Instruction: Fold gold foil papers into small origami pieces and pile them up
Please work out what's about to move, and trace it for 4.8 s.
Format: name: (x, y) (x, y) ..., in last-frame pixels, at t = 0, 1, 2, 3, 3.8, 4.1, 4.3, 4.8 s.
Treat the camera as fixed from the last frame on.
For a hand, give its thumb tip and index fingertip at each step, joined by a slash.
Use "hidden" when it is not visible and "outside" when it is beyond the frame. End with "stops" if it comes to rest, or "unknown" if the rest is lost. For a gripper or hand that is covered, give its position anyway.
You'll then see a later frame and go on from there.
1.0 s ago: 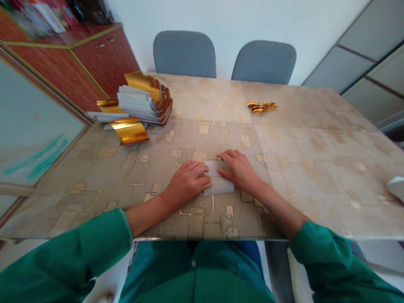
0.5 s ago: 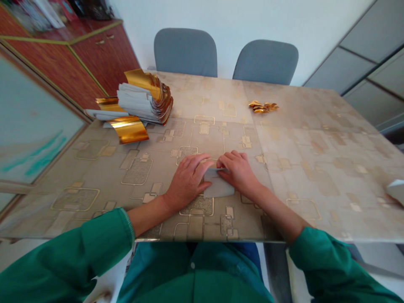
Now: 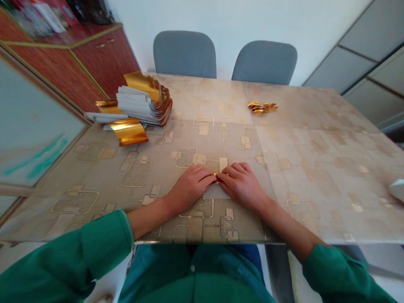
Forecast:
gold foil paper with white back: (215, 178) (218, 179) (218, 180) (216, 170) (220, 171) stops
left hand: (214, 182)/(215, 180) (209, 187)/(219, 181) (207, 187)/(218, 181) (210, 184)/(214, 185) (221, 182)/(217, 182) (220, 176)/(216, 179) stops
right hand: (218, 180)/(219, 179) (224, 187)/(223, 176) (226, 185)/(220, 176) (218, 174)/(214, 175) (221, 188)/(223, 188) (224, 184)/(226, 187) stops

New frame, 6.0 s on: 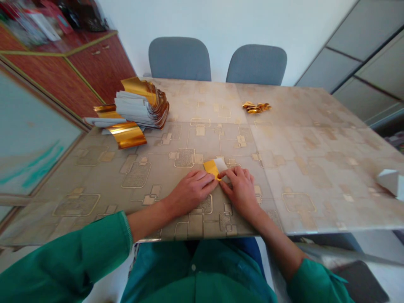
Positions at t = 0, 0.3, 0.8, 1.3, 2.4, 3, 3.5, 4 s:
right hand: (222, 180)/(220, 177) (222, 181)/(219, 177) (227, 180)/(222, 177) (222, 181)/(217, 179) (221, 179)/(221, 180) (217, 173)/(220, 174) stops

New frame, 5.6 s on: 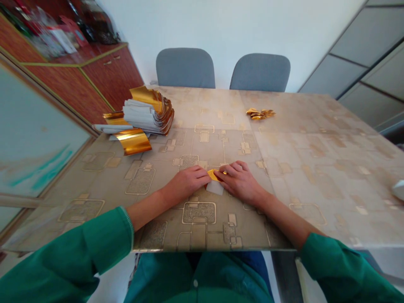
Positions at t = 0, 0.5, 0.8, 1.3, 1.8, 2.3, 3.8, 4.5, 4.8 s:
left hand: (207, 182)/(209, 183) (209, 180)/(213, 182) (208, 181)/(208, 183) (209, 190)/(207, 191) (212, 188)/(209, 189) (213, 185)/(207, 187) (209, 187)/(215, 188) (213, 195)/(208, 193) (211, 192)/(208, 193)
right hand: (219, 182)/(214, 174) (220, 187)/(219, 183) (214, 198)/(215, 191) (216, 198)/(218, 194) (217, 192)/(220, 195) (218, 189)/(220, 192) (224, 182)/(215, 184) (226, 192)/(215, 190) (225, 194)/(218, 190)

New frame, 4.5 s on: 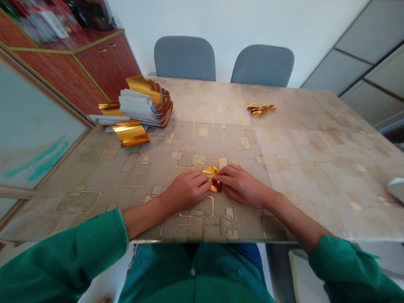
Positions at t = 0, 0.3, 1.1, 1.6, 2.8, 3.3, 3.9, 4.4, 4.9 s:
left hand: (211, 189)/(206, 187) (209, 186)/(206, 187) (208, 189)/(207, 188) (203, 195)/(210, 188) (202, 201)/(213, 189) (202, 200)/(212, 189) (214, 186)/(211, 186) (213, 183)/(213, 171) (213, 183)/(215, 176)
right hand: (224, 187)/(213, 184) (223, 188)/(216, 184) (219, 186)/(217, 186) (215, 181)/(216, 181) (214, 180)/(216, 179) (218, 178)/(217, 180) (218, 178)/(214, 177) (216, 179)/(213, 175) (217, 177)/(213, 173)

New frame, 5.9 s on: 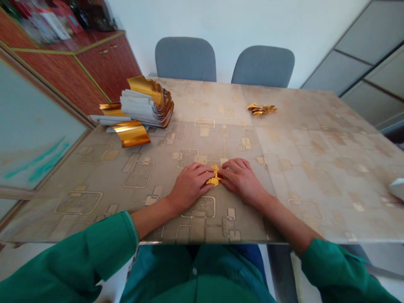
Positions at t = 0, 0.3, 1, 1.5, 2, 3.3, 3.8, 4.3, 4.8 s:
left hand: (213, 184)/(215, 176) (213, 183)/(214, 177) (215, 184)/(212, 184) (209, 182)/(206, 185) (206, 180)/(206, 181) (207, 171)/(205, 171) (208, 171)/(206, 170) (208, 174)/(214, 171) (212, 175)/(211, 173)
right hand: (220, 178)/(216, 174) (221, 176)/(218, 174) (216, 176)/(214, 176) (223, 189)/(218, 183) (226, 181)/(215, 178) (218, 168)/(219, 171) (217, 168)/(213, 165) (217, 170)/(215, 169) (219, 173)/(215, 169)

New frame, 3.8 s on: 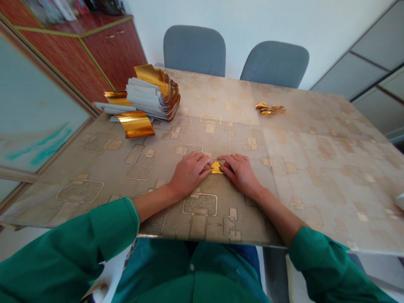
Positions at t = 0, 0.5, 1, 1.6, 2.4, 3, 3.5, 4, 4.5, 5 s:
gold foil paper with white back: (216, 167) (219, 169) (220, 169) (219, 168) (221, 171) (220, 172) (218, 159) (222, 169) stops
left hand: (212, 168)/(210, 167) (212, 172)/(217, 169) (215, 172)/(214, 171) (216, 166)/(218, 168) (217, 167)/(218, 171) (216, 169)/(220, 170) (220, 164)/(216, 164) (219, 171)/(218, 171) (221, 179)/(222, 176) (217, 183)/(221, 175)
right hand: (221, 166)/(217, 163) (221, 168)/(219, 167) (223, 172)/(219, 167) (223, 169)/(221, 172) (227, 167)/(226, 173) (229, 168)/(228, 175) (227, 162)/(224, 167) (222, 165)/(222, 170) (222, 167)/(225, 170) (226, 174)/(224, 169)

